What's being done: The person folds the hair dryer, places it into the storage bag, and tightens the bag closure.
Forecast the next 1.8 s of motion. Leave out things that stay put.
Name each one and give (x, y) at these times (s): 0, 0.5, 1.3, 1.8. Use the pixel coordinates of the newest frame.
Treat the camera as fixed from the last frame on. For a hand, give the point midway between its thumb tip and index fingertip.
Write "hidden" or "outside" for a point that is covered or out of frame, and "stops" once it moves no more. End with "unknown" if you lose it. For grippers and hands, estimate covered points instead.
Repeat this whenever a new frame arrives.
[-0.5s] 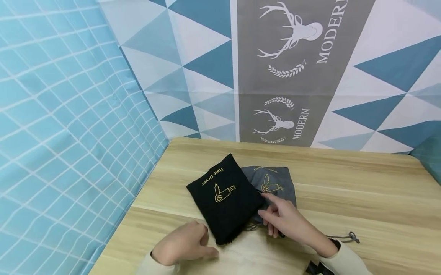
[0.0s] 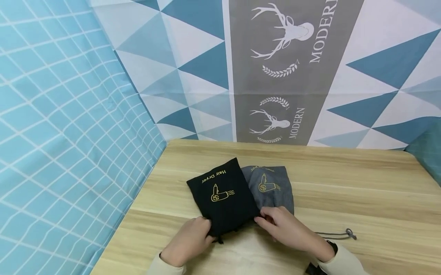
left hand: (206, 238) (196, 231) (178, 241) (164, 235)
right hand: (257, 227) (254, 241) (254, 245) (272, 247)

